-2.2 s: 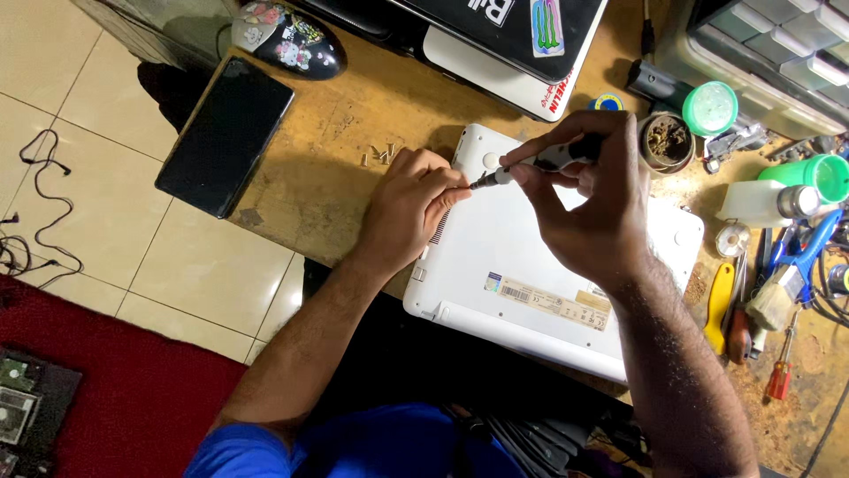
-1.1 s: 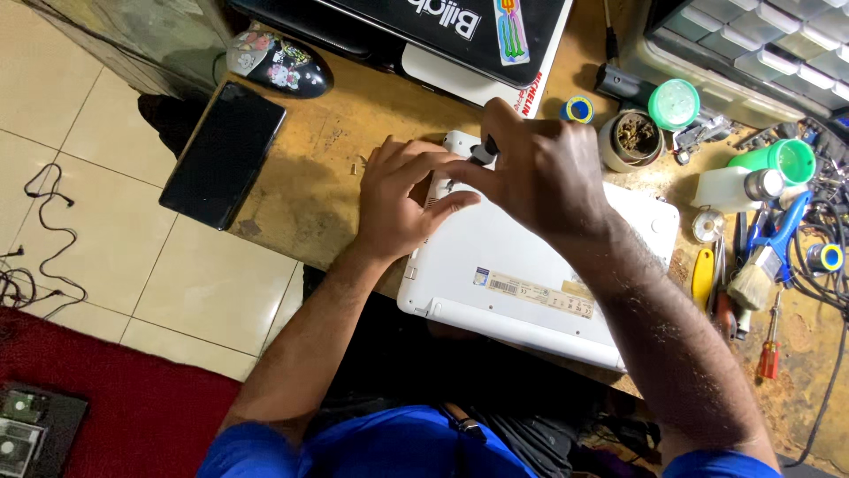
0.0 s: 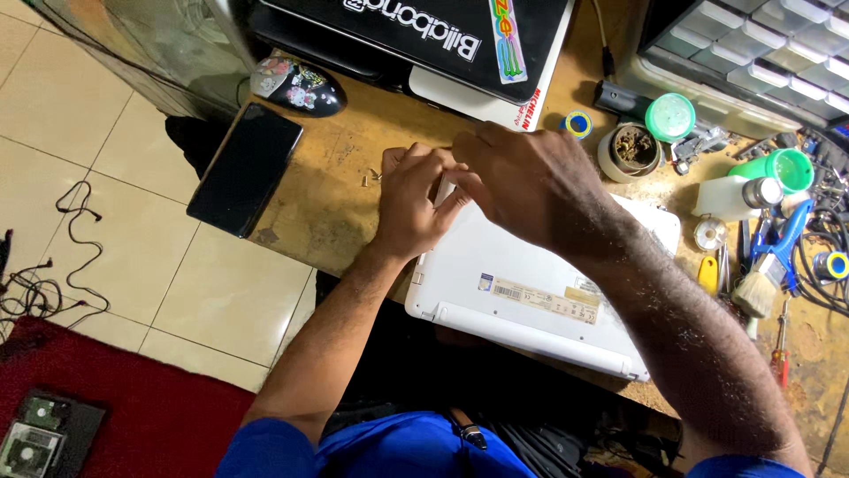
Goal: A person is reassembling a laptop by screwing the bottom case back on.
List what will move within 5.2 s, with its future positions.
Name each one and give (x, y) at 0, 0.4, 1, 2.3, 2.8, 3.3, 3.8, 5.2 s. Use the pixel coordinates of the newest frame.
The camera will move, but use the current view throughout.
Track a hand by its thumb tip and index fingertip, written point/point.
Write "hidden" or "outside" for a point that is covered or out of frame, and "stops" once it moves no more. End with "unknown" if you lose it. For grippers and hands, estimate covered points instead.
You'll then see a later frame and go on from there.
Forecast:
black and grey precision screwdriver: (478, 171) (476, 174) (471, 174) (452, 193) (468, 157) (744, 242) outside (760, 261)
small metal screw: hidden hidden hidden hidden hidden (596, 230) (703, 271) hidden
left hand: (484, 196)/(463, 163) (417, 189)/(410, 169) (383, 183)/(380, 172) (393, 172)/(384, 187) (446, 205)/(449, 198) (596, 249)/(593, 238) (699, 278)/(696, 269) (738, 298)/(704, 250)
right hand: (454, 177)/(472, 158) (474, 177)/(450, 139) (460, 178)/(445, 147) (448, 178)/(449, 149) (471, 180)/(455, 125) (729, 244)/(825, 236) outside (733, 261)/(768, 251)

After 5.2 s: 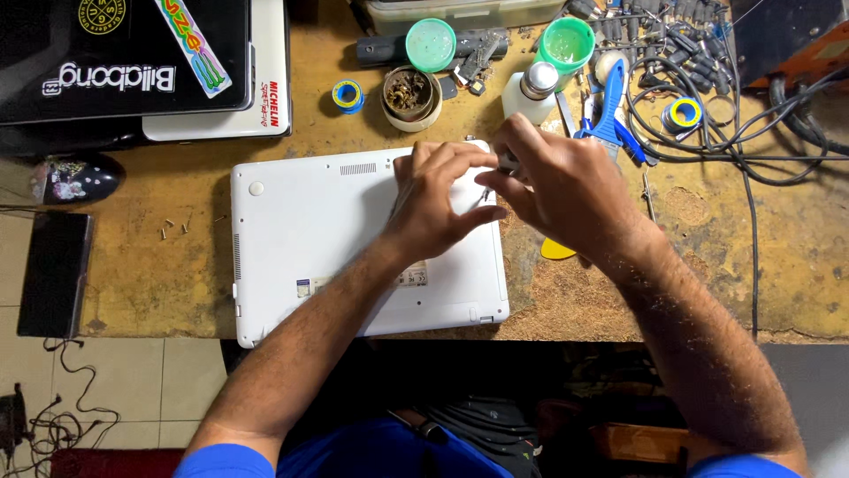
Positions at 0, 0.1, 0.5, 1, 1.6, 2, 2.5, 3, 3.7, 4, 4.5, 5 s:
black and grey precision screwdriver: (505, 163) (509, 161) (504, 168) (497, 176) (489, 186) (498, 180) (483, 189) (491, 185) (515, 245) (509, 236) (423, 219) (283, 176)
left hand: (499, 210)/(497, 167) (515, 202)/(498, 164) (512, 186)/(504, 170) (506, 196)/(501, 160) (466, 218)/(451, 155) (335, 237)/(321, 202) (296, 264)/(291, 236) (271, 263)/(270, 242) (250, 279)/(248, 261) (221, 241)/(227, 226) (218, 211)/(225, 217) (227, 207)/(241, 212)
right hand: (484, 174)/(504, 151) (471, 175)/(513, 136) (508, 177)/(487, 140) (475, 165)/(486, 138) (508, 166)/(480, 136) (506, 179)/(480, 142) (496, 173)/(488, 160) (498, 187)/(498, 174) (522, 248)/(524, 237) (518, 245)/(530, 227) (433, 236)/(448, 215) (287, 181)/(298, 153)

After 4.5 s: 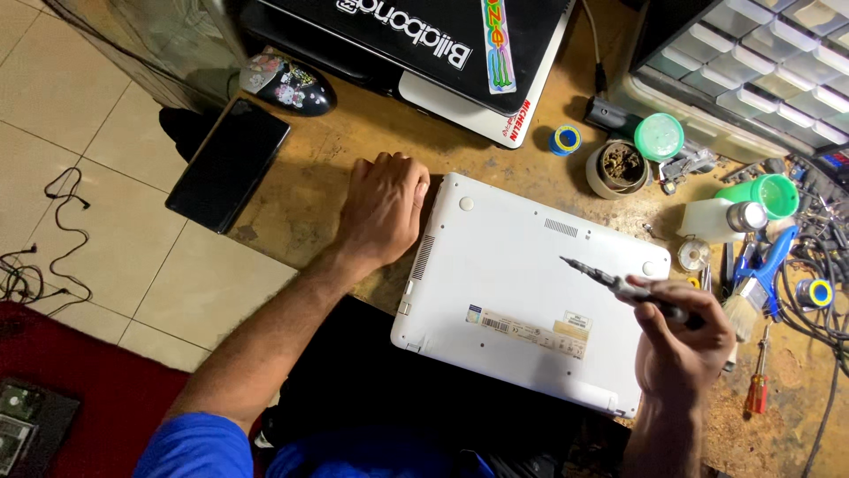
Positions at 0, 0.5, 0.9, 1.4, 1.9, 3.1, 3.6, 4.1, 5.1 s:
black and grey precision screwdriver: (631, 291) (552, 201) (544, 201) (508, 172) (485, 158) hidden hidden (467, 146) (457, 165)
left hand: (422, 184)/(416, 191) (466, 196)/(461, 202) (463, 200)/(461, 193) (460, 195)/(460, 189) (428, 191)/(460, 187) (487, 183)/(466, 150) (481, 173)/(469, 136) (478, 169)/(473, 149) (351, 172)/(345, 171)
right hand: (640, 312)/(662, 300) (552, 207)/(586, 192) (541, 201)/(571, 191) (508, 178)/(509, 159) (490, 169)/(481, 154) (469, 150)/(468, 136) (465, 151)/(469, 132) (463, 152)/(465, 139) (468, 153)/(458, 121)

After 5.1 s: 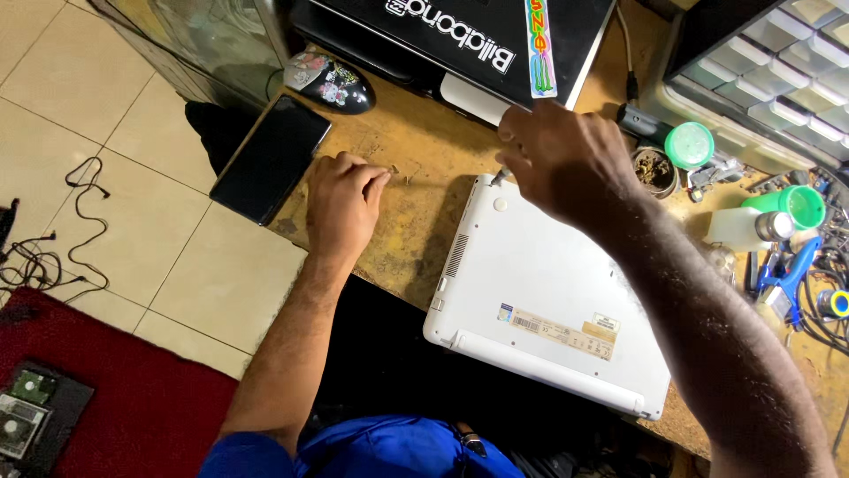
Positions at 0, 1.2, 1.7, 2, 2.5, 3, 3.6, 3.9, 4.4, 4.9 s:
black and grey precision screwdriver: (503, 174) (688, 197) (688, 203) (678, 203) (655, 200) (630, 200) (629, 196) (622, 198) (612, 202) (603, 205)
small metal screw: hidden (573, 198) (579, 206) (574, 208) (577, 215) (572, 218) hidden hidden hidden hidden
left hand: (387, 176)/(382, 175) (573, 210)/(568, 186) (576, 208)/(578, 204) (571, 212)/(571, 207) (568, 212)/(575, 211) (559, 207)/(571, 218) (602, 210)/(601, 197) (606, 205)/(611, 198) (600, 208)/(605, 195) (385, 171)/(389, 161)
right hand: (515, 162)/(506, 130) (692, 198)/(746, 172) (680, 205)/(725, 184) (674, 202)/(705, 183) (650, 199)/(667, 183) (629, 198)/(631, 185) (627, 201)/(638, 181) (631, 195)/(622, 167) (625, 193)/(618, 176) (603, 196)/(613, 180)

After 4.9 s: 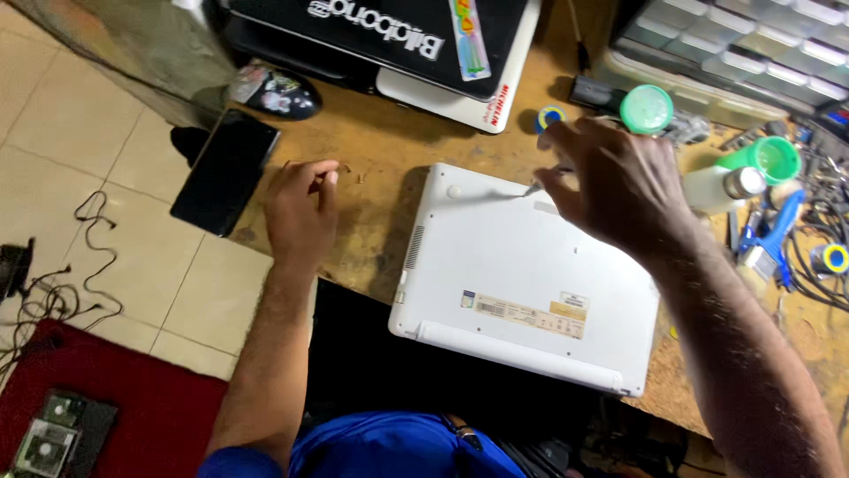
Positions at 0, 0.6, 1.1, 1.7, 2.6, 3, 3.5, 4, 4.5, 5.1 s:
black and grey precision screwdriver: (547, 181) (550, 181) (544, 186) (608, 163) (707, 198) (665, 194) (640, 190) hidden hidden (618, 197)
small metal screw: hidden hidden hidden (542, 184) (600, 204) (587, 213) hidden hidden hidden hidden
left hand: (335, 171)/(339, 161) (345, 174)/(351, 177) (463, 175)/(465, 180) (543, 202)/(541, 183) (602, 207)/(590, 211) (571, 207)/(588, 215) (576, 207)/(588, 215) (626, 210)/(615, 190) (626, 206)/(614, 194) (358, 180)/(356, 164)
right hand: (546, 172)/(552, 154) (549, 169)/(562, 158) (550, 172)/(540, 154) (590, 179)/(605, 125) (691, 198)/(739, 179) (660, 192)/(673, 181) (620, 198)/(640, 182) (622, 178)/(654, 153) (626, 186)/(623, 158) (619, 176)/(624, 174)

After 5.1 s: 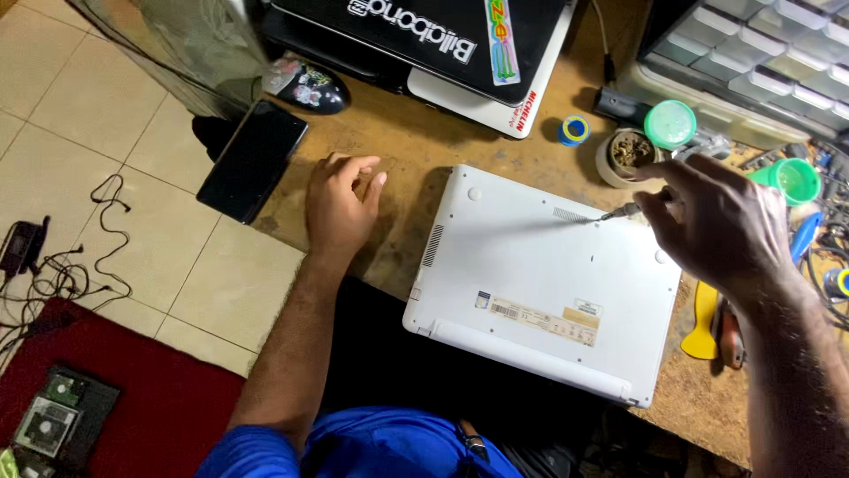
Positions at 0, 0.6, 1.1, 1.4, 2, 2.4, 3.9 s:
black and grey precision screwdriver: (637, 206) (637, 207) (641, 205) (651, 197) (636, 219) (628, 220) (823, 272)
left hand: (378, 175)/(378, 159) (381, 171)/(380, 174) (561, 210)/(560, 206) (610, 213)/(608, 208) (601, 194)/(600, 195) (605, 208)/(600, 206) (685, 244)/(679, 244)
right hand: (639, 185)/(643, 184) (644, 198)/(641, 178) (648, 201)/(651, 170) (648, 203)/(655, 164) (650, 195)/(642, 177) (638, 198)/(645, 173) (809, 274)/outside

